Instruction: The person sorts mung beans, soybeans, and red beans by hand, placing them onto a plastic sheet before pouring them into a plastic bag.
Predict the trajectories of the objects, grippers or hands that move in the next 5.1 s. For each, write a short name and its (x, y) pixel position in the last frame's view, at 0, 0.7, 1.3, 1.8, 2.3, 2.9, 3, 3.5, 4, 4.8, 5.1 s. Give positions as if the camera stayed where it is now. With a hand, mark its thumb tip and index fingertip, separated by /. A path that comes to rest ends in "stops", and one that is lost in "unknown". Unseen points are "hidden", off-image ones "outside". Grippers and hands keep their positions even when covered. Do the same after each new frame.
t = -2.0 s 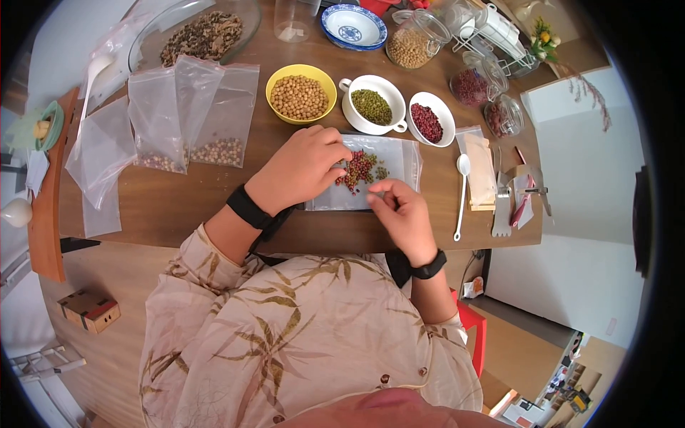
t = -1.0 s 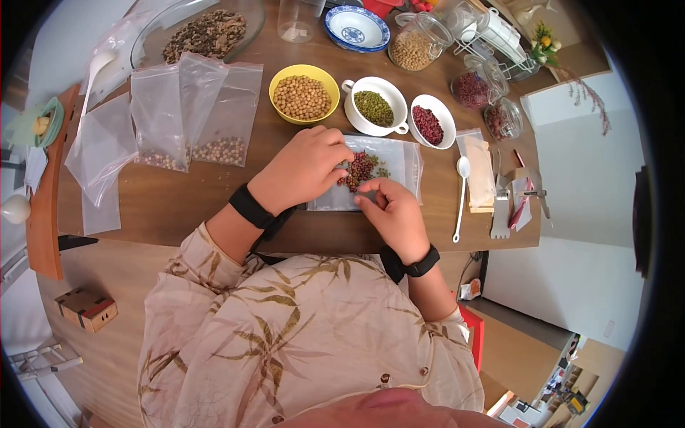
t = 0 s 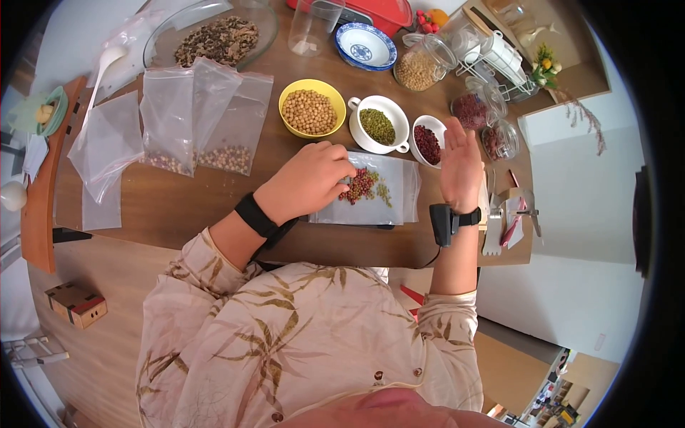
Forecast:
right hand: (474, 135)/(453, 121) (354, 206)/(363, 205) (370, 204)/(370, 199) (365, 204)/(368, 199) (357, 210)/(361, 200) (390, 209)/(384, 204) (384, 208)/(378, 203) (345, 206)/(351, 199) (374, 208)/(373, 202) (346, 203)/(354, 202) (371, 199)/(367, 194)

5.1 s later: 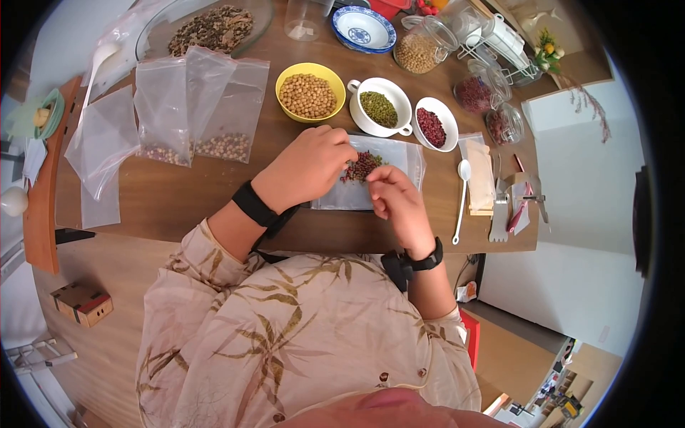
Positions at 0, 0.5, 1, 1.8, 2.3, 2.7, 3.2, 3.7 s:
left hand: (343, 167)/(352, 161) (341, 165)/(350, 160) (338, 161)/(350, 158) (343, 167)/(348, 163) (345, 158)/(357, 145) (350, 154)/(361, 141) (349, 155)/(369, 133) (345, 145)/(356, 130)
right hand: (375, 183)/(370, 179) (346, 184)/(350, 178) (352, 186)/(352, 180) (436, 178)/(424, 185) (454, 193)/(447, 198) (448, 195)/(444, 201) (442, 197)/(436, 202) (439, 196)/(433, 202)

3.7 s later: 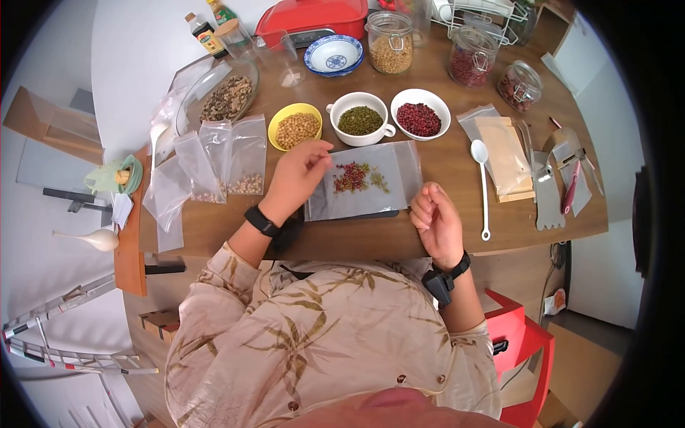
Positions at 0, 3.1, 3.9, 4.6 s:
left hand: (326, 162)/(332, 147) (310, 144)/(316, 143) (343, 176)/(342, 168) (342, 178)/(340, 170)

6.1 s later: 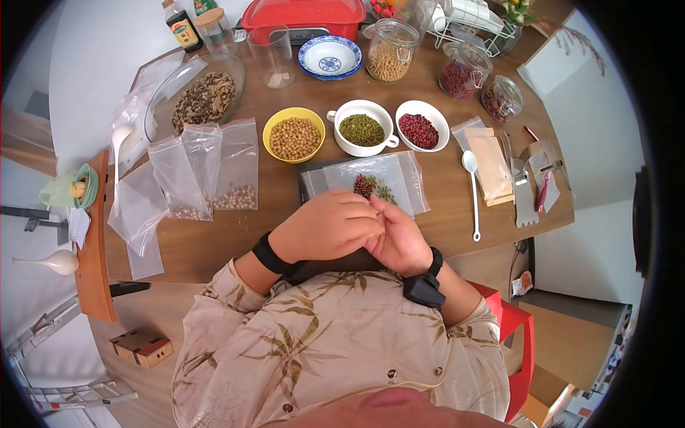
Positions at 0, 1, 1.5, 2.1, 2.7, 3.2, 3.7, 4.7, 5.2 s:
left hand: (365, 237)/(376, 232) (306, 155)/(316, 139) (295, 149)/(302, 137) (288, 146)/(287, 135) (291, 149)/(291, 144) (291, 148)/(290, 144) (301, 154)/(301, 151) (341, 204)/(345, 196) (341, 195)/(343, 190)
right hand: (374, 196)/(357, 201) (430, 119)/(422, 110) (328, 159)/(326, 159) (323, 150)/(321, 151) (322, 153)/(323, 153) (319, 155)/(322, 154) (361, 124)/(354, 120) (386, 209)/(384, 204) (421, 193)/(414, 188)

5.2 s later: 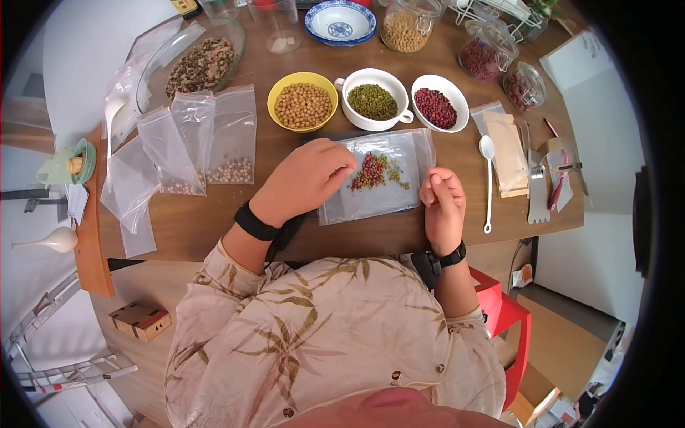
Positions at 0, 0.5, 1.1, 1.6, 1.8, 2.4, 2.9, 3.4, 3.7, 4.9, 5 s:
small bunch of red beans: hidden (358, 182) (349, 180) (348, 181) (352, 180) (382, 180) (376, 180) hidden hidden hidden hidden
left hand: (347, 173)/(349, 167) (350, 181)/(359, 170) (344, 168)/(352, 163) (342, 173)/(351, 167) (346, 173)/(357, 161) (346, 169)/(364, 143) (351, 175)/(371, 154) (344, 175)/(362, 158) (346, 185)/(365, 166) (332, 166)/(354, 153) (333, 167)/(354, 153)
right hand: (435, 178)/(428, 171) (383, 196)/(380, 187) (360, 188)/(360, 181) (358, 187)/(360, 180) (361, 183)/(363, 179) (396, 159)/(369, 159) (393, 149)/(354, 159) (430, 104)/(425, 90) (388, 175)/(382, 162) (351, 180)/(354, 175) (356, 177)/(360, 174)

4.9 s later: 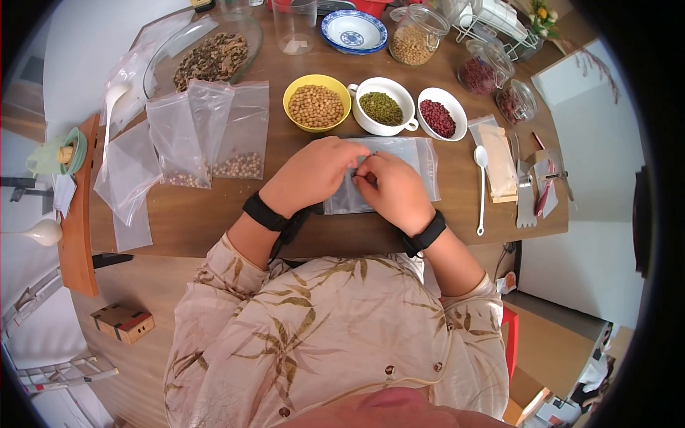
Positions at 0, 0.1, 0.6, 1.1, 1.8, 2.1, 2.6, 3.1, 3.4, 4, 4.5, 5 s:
small bunch of red beans: (361, 172) (360, 172) (372, 171) (361, 178) (383, 177) (376, 170) (387, 174) hidden hidden hidden hidden hidden
left hand: (345, 165)/(367, 154) (346, 166)/(366, 154) (354, 178)/(370, 162) (352, 174)/(374, 156) (361, 163)/(376, 127) (357, 161)/(373, 128) (363, 161)/(384, 150) (360, 163)/(371, 154) (359, 168)/(373, 157) stops
right hand: (361, 179)/(364, 175) (366, 176)/(370, 175) (379, 176)/(373, 170) (370, 183)/(368, 177) (386, 164)/(375, 166) (386, 163)/(371, 166) (403, 146)/(373, 153) (417, 141)/(416, 125) (386, 186)/(387, 180) (412, 161)/(403, 159) (380, 179)/(382, 173) (410, 169)/(404, 167)

